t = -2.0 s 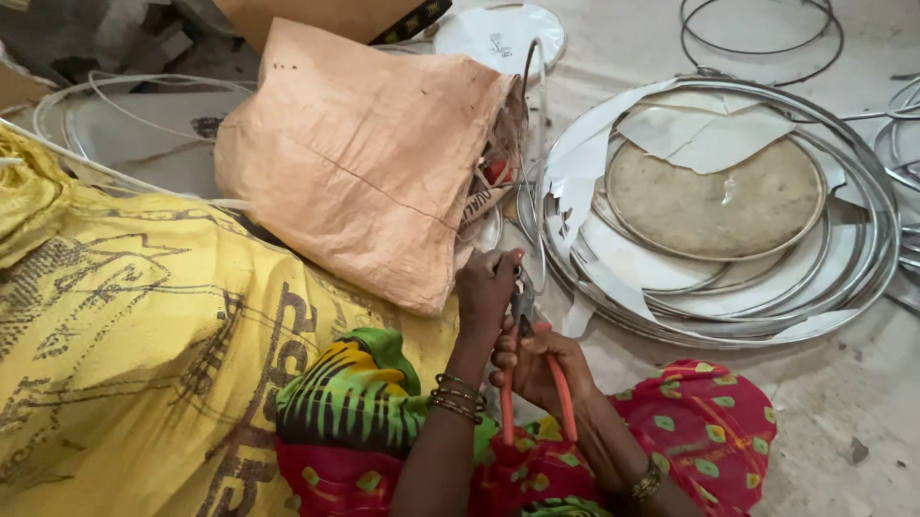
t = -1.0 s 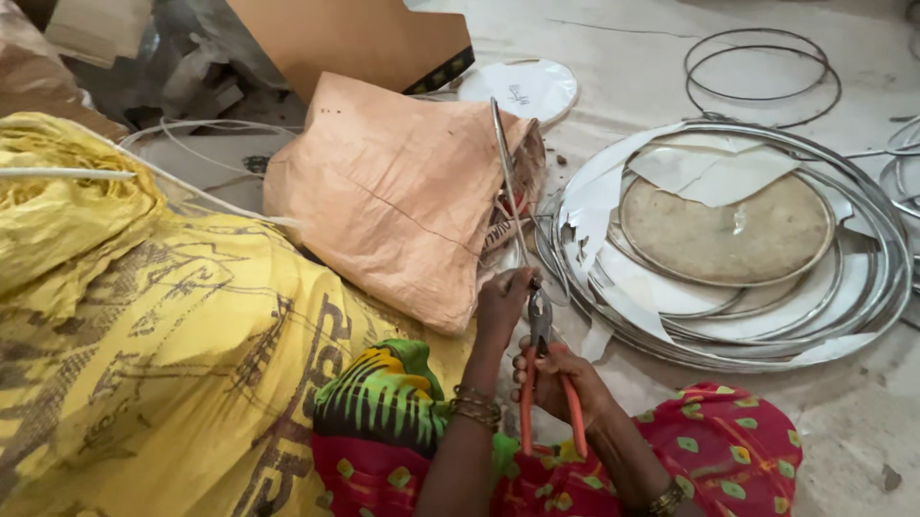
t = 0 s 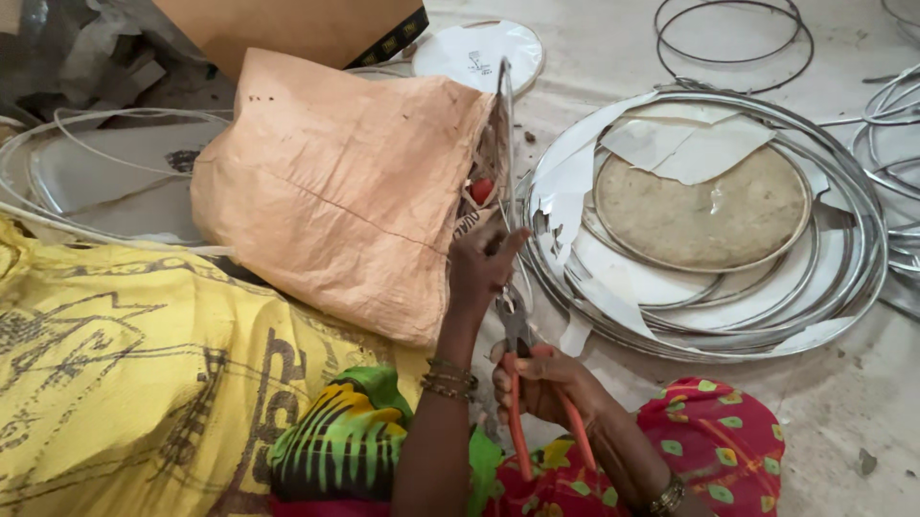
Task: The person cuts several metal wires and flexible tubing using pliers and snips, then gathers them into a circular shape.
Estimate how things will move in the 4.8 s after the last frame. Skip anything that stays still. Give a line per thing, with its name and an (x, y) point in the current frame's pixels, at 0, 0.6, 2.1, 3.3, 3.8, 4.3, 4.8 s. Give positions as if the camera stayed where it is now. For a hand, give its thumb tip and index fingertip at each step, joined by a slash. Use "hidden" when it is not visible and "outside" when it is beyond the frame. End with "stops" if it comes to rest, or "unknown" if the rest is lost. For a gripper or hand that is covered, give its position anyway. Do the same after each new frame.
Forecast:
orange-handled pliers: (525, 363) (551, 381) (542, 349) (523, 371) (529, 356) (550, 381) (518, 358)
silver metal rim with black inner wire: (506, 208) (516, 204) (531, 202) (502, 262) (505, 239) (517, 236) (507, 248)
left hand: (525, 234)/(514, 249) (534, 157)/(512, 146) (532, 173)/(541, 184) (502, 220)/(509, 239) (519, 173)/(515, 193) (492, 119)/(494, 142) (489, 184)/(508, 202)
right hand: (521, 364)/(502, 363) (545, 393)/(526, 380) (537, 351)/(518, 350) (517, 389)/(481, 357) (525, 355)/(504, 361) (537, 394)/(530, 389) (500, 374)/(493, 361)

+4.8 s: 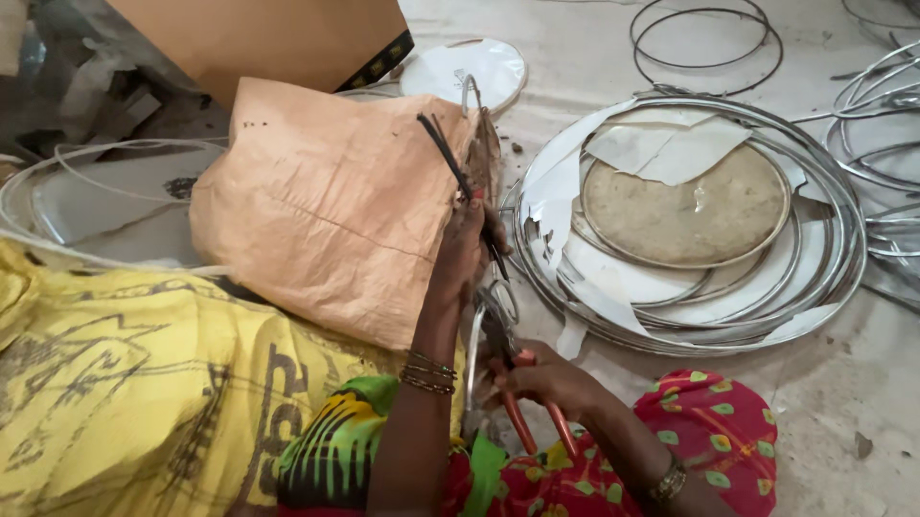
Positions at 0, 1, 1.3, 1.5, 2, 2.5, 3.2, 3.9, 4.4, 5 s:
orange-handled pliers: (512, 363) (516, 327) (506, 332) (511, 330) (552, 430) (537, 398) (549, 384) (529, 371) (639, 462) (769, 455)
silver metal rim with black inner wire: (496, 258) (495, 234) (491, 244) (488, 240) (483, 273) (515, 275) (525, 285) (503, 268) (537, 304) (623, 332)
left hand: (476, 199)/(495, 216) (481, 158)/(501, 181) (484, 162)/(485, 179) (471, 152)/(472, 175) (389, 158)/(413, 171) (473, 210)/(492, 224) (495, 212)/(515, 225) (476, 180)/(479, 194) (455, 158)/(457, 177) (605, 318)/(580, 305)
right hand: (495, 379)/(489, 368) (504, 328)/(492, 334) (492, 334)/(482, 341) (499, 331)/(491, 341) (539, 453)/(527, 444) (527, 423)/(490, 388) (531, 364)/(515, 368) (521, 355)/(509, 365) (626, 487)/(601, 469) (740, 470)/(728, 431)

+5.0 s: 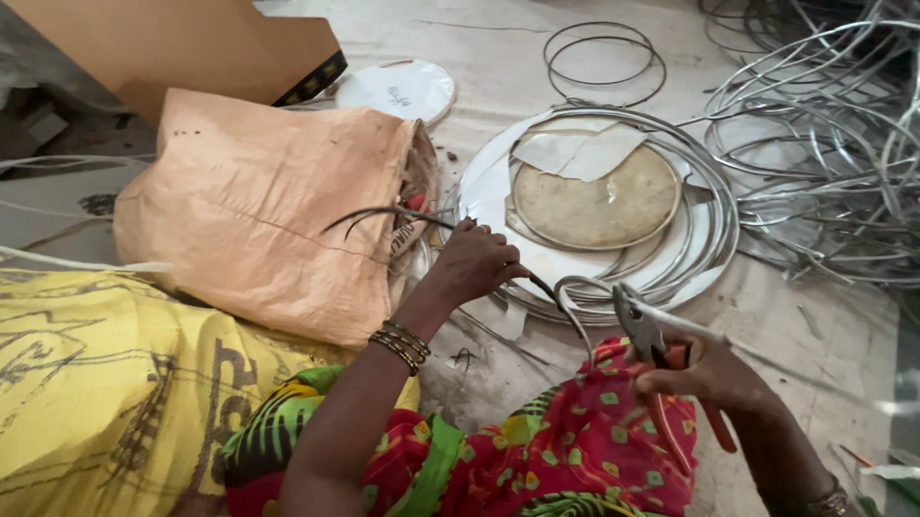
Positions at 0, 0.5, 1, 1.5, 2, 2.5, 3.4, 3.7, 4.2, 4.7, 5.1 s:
orange-handled pliers: (660, 365) (682, 265) (632, 265) (639, 256) (609, 269) (635, 272) (654, 259) (655, 281) (659, 359) (664, 345) (657, 296)
silver metal rim with black inner wire: (543, 284) (573, 270) (566, 274) (569, 267) (562, 262) (561, 257) (568, 256) (569, 256) (576, 258) stops
left hand: (528, 275)/(507, 268) (546, 255)/(527, 250) (543, 258)/(529, 254) (542, 250)/(524, 249) (537, 244)/(520, 246) (535, 243)/(514, 246) (543, 241)/(523, 245) (545, 240)/(526, 245) (550, 238)/(528, 243) (548, 240)/(528, 243) (556, 243)/(536, 247)
right hand: (640, 379)/(631, 354) (660, 264)/(681, 235) (616, 273)/(622, 258) (617, 279)/(611, 244) (610, 275)/(596, 247) (634, 283)/(621, 252) (643, 262)/(621, 209) (643, 279)/(646, 271) (643, 360)/(662, 373) (672, 355)/(642, 346) (651, 331)/(654, 310)

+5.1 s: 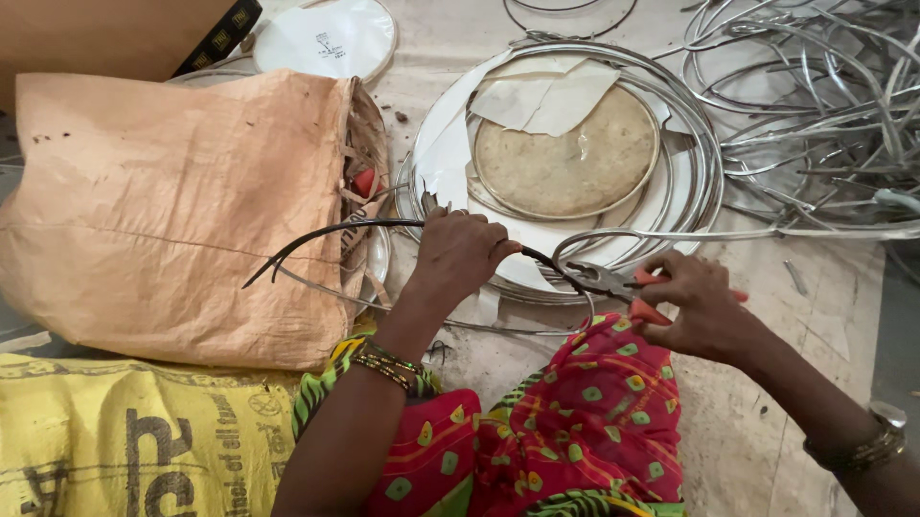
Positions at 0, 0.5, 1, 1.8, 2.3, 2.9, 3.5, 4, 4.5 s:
orange-handled pliers: (640, 293) (636, 288) (630, 275) (631, 320) (622, 279) (647, 287) (642, 361) (692, 342) (615, 305)
silver metal rim with black inner wire: (548, 260) (548, 262) (547, 264) (550, 261) (552, 262) (561, 275) (543, 358) (389, 317) (526, 252)
left hand: (520, 245)/(496, 248) (517, 247)/(494, 249) (516, 248)/(494, 249) (520, 246)/(496, 248) (527, 250)/(505, 252) (530, 282)/(509, 269) (536, 359)/(515, 347) (511, 343)/(506, 336) (513, 260)/(512, 236)
right hand: (634, 335)/(637, 309) (635, 328)/(636, 308) (635, 291)/(632, 273) (622, 347)/(613, 330) (630, 318)/(648, 304) (647, 309)/(630, 271) (624, 356)/(622, 339) (629, 361)/(627, 351) (602, 311)/(593, 282)

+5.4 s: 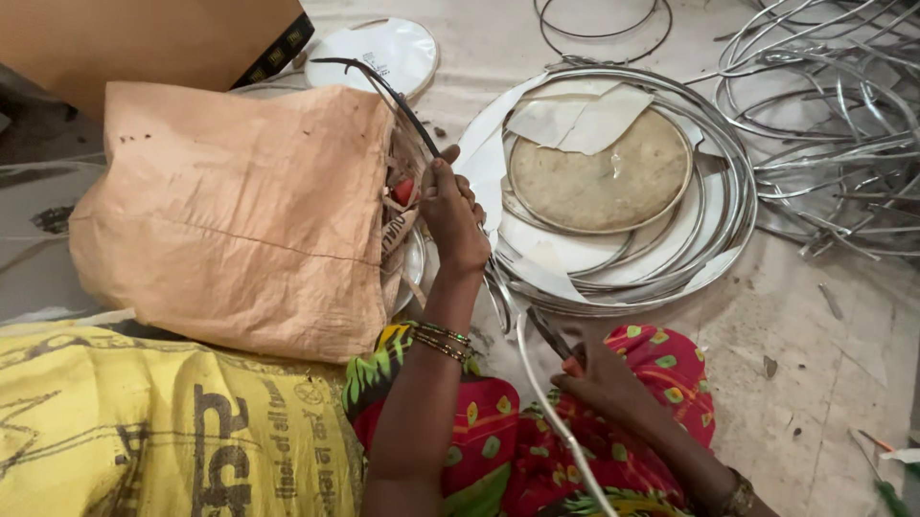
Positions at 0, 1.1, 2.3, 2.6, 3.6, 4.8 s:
orange-handled pliers: (571, 360) (478, 407) (484, 457) (499, 442) (475, 385) (474, 287)
silver metal rim with black inner wire: (493, 273) (423, 330) (429, 334) (430, 336) (434, 314) (455, 219)
left hand: (440, 164)/(458, 155) (332, 262)/(352, 251) (327, 273)/(345, 257) (337, 270)/(355, 254) (375, 218)/(408, 243) (423, 151)/(400, 141)
right hand: (555, 382)/(571, 336) (486, 423)/(459, 406) (497, 504)/(483, 481) (519, 493)/(499, 464) (462, 401)/(450, 397) (465, 293)/(453, 291)

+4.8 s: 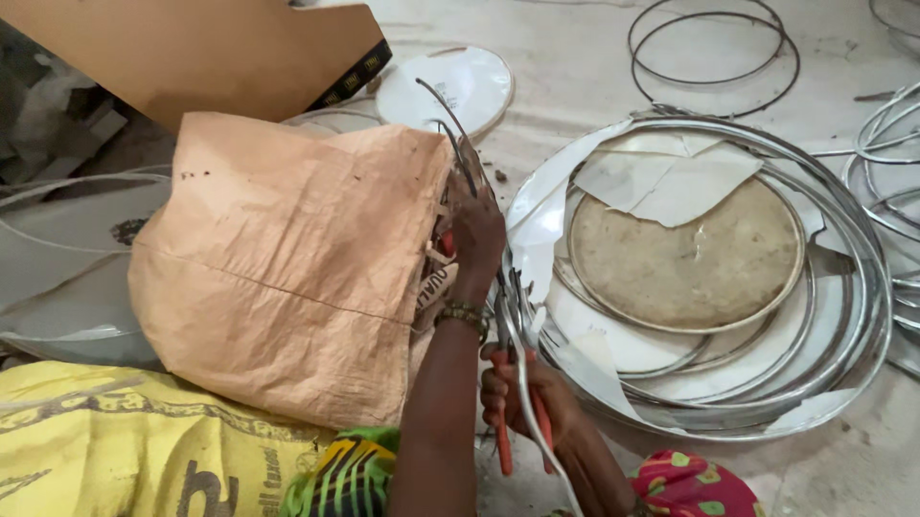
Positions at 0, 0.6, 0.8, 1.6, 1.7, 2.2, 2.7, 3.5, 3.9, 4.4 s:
orange-handled pliers: (512, 366) (512, 484) (502, 481) (477, 475) (481, 463) (478, 420) (492, 462) (521, 484) (522, 512) outside
silver metal rim with black inner wire: (503, 280) (467, 316) (464, 323) (461, 352) (460, 352) (452, 349) (480, 350) (503, 326) (525, 289) (571, 388)
left hand: (479, 196)/(457, 183) (365, 221)/(394, 227) (404, 261)/(430, 253) (396, 287)/(418, 282) (394, 287)/(417, 282) (404, 277)/(428, 270) (423, 231)/(430, 246) (442, 233)/(471, 230) (446, 217)/(460, 209) (533, 295)/(550, 289)
right hand: (500, 374)/(488, 366) (500, 502)/(483, 476) (493, 507)/(473, 471) (483, 511)/(447, 452) (482, 498)/(449, 442) (469, 446)/(460, 423) (469, 471)/(463, 456) (492, 497)/(476, 460) outside/(467, 453) outside/(538, 476)

